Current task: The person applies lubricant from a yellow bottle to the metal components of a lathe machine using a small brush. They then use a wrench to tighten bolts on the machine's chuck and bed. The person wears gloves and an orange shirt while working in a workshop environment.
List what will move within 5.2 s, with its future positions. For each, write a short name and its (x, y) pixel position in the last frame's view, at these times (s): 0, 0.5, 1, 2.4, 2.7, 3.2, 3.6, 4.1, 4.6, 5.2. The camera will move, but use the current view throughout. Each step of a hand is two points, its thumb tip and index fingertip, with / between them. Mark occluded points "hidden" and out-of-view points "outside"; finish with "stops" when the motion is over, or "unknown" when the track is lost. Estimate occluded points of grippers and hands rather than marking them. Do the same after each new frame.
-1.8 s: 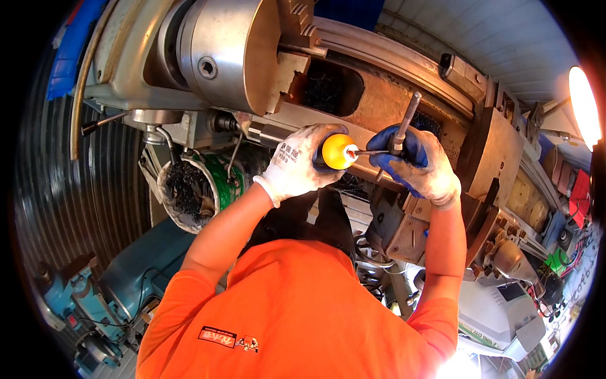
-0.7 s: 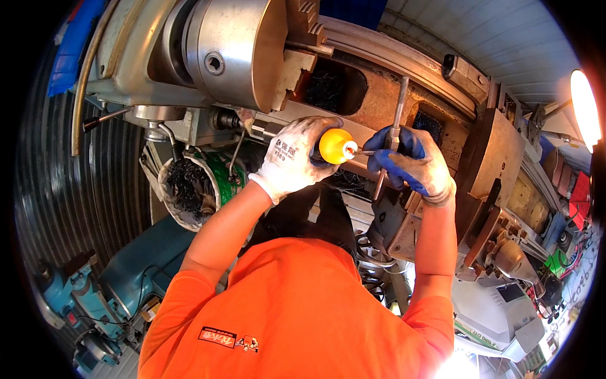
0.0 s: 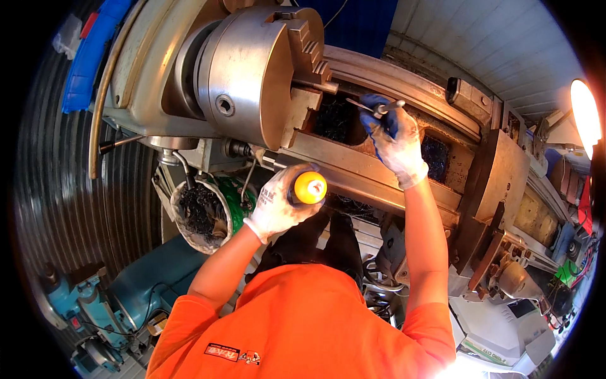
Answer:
yellow lubricant bottle: (308, 188) (307, 193) (310, 196) (301, 196) stops
metal T-handle tap wrench: (381, 111) (366, 106) (371, 93) (366, 105) (369, 100) (367, 104) (371, 110) (378, 93) (371, 97) (369, 98)
left hand: (319, 203)/(311, 169) (317, 206)/(310, 173) (318, 210)/(310, 178) (310, 211)/(304, 179) stops
right hand: (366, 119)/(366, 100) (366, 111)/(361, 87) (357, 108)/(355, 89) (363, 90)/(360, 89) (367, 86)/(380, 61) (364, 118)/(362, 75) (356, 110)/(367, 92) (359, 102)/(365, 104) (365, 97)/(362, 107) (363, 93)/(364, 106)

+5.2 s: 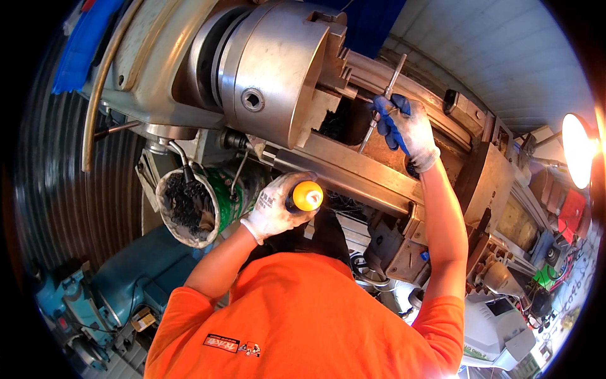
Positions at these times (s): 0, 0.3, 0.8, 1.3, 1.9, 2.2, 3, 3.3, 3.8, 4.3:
metal T-handle tap wrench: (382, 104) (379, 114) (380, 111) (382, 114) (384, 116) (390, 100) (385, 105) (382, 114) (381, 119) (387, 113)
right hand: (377, 99)/(375, 111) (384, 91)/(372, 112) (385, 83)/(376, 96) (380, 129)/(378, 85) (372, 118)/(377, 89) (372, 114)/(373, 101) (388, 89)/(371, 110) (383, 97)/(366, 104) (366, 110)/(370, 91) (361, 107)/(370, 89)

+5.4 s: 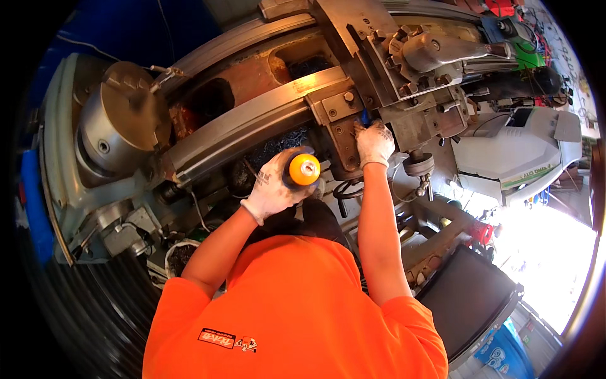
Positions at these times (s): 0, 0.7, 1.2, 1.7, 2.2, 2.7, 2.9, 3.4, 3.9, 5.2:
yellow lubricant bottle: (302, 170) (351, 181) (368, 198) (377, 181) (376, 181) (373, 164) (366, 157) (369, 150) (359, 153) (359, 153)
metal T-handle tap wrench: (168, 74) (168, 74) (168, 74) (168, 74) (168, 74) (168, 74) (168, 74) (168, 74) (168, 74) (179, 81)
small blue bottle cap: (365, 117) (378, 181) (396, 202) (395, 180) (395, 184) (387, 167) (381, 160) (378, 153) stops
left hand: (313, 184)/(309, 152) (356, 204)/(358, 166) (367, 218)/(383, 183) (377, 202)/(379, 168) (370, 199)/(383, 171) (377, 180)/(376, 149) (374, 172)/(370, 143) (372, 167)/(362, 127) (143, 130)/(125, 110) (111, 80)/(100, 83)
right hand: (358, 123)/(375, 130) (379, 190)/(368, 169) (402, 210)/(391, 188) (400, 187)/(402, 167) (402, 193)/(400, 182) (387, 176)/(397, 162) (386, 170)/(381, 147) (380, 161)/(378, 135) (333, 131)/(327, 80) (193, 87)/(184, 82)

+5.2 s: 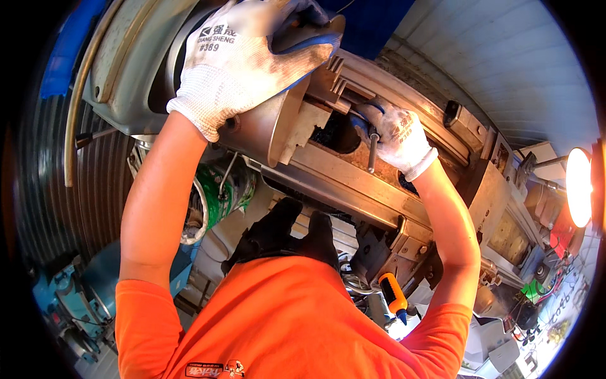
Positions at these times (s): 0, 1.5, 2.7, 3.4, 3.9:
metal T-handle tap wrench: (373, 137) (383, 121) (388, 116) (382, 115) (378, 123)
left hand: (334, 48)/(307, 13) (336, 43)/(305, 11) (371, 137)/(369, 127) (371, 142)/(368, 146) (366, 152)/(366, 156)
right hand: (360, 128)/(358, 109) (353, 128)/(352, 117) (371, 130)/(370, 113) (376, 120)/(371, 116) (376, 111)/(369, 121)

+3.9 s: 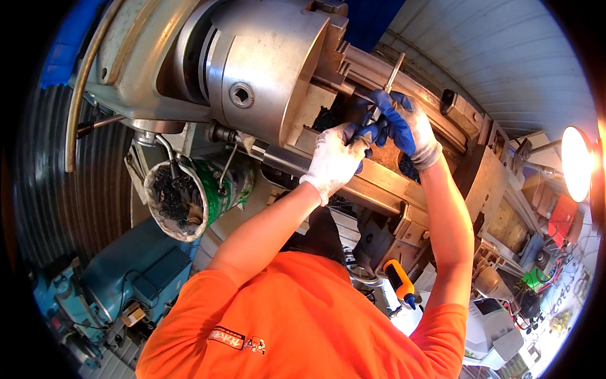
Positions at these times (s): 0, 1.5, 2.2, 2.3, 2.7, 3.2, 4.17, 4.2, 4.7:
metal T-handle tap wrench: (380, 106) (378, 113) (386, 101) (387, 100) (384, 97) (381, 98) (373, 96) (373, 93) (359, 93)
left hand: (368, 135)/(368, 140) (292, 47)/outside (293, 38)/outside (290, 38)/outside (295, 35)/outside (351, 189)/(346, 140) (411, 65)/(385, 48) (411, 61)/(386, 43) (378, 46)/(367, 38)
right hand: (377, 95)/(370, 106) (358, 112)/(361, 99) (369, 113)/(378, 89) (378, 112)/(381, 92) (383, 103)/(374, 103) (414, 91)/(422, 70) (349, 123)/(356, 110) (348, 125)/(354, 113) (337, 140)/(337, 131)

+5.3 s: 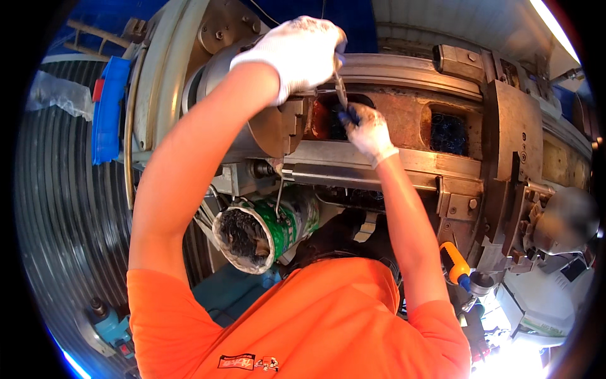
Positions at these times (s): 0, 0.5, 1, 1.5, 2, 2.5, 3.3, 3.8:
left hand: (335, 59)/(331, 51) (342, 45)/(324, 50) (341, 46)/(323, 47) (338, 42)/(326, 49) (341, 41)/(330, 47) (354, 49)/(335, 34) (347, 144)/(352, 146) (332, 145)/(328, 138)
right hand: (342, 116)/(345, 106) (349, 122)/(342, 121) (348, 121)/(334, 125) (354, 129)/(335, 129) (352, 129)/(340, 135) (335, 139)/(326, 142) (331, 57)/(332, 44) (337, 61)/(332, 61)

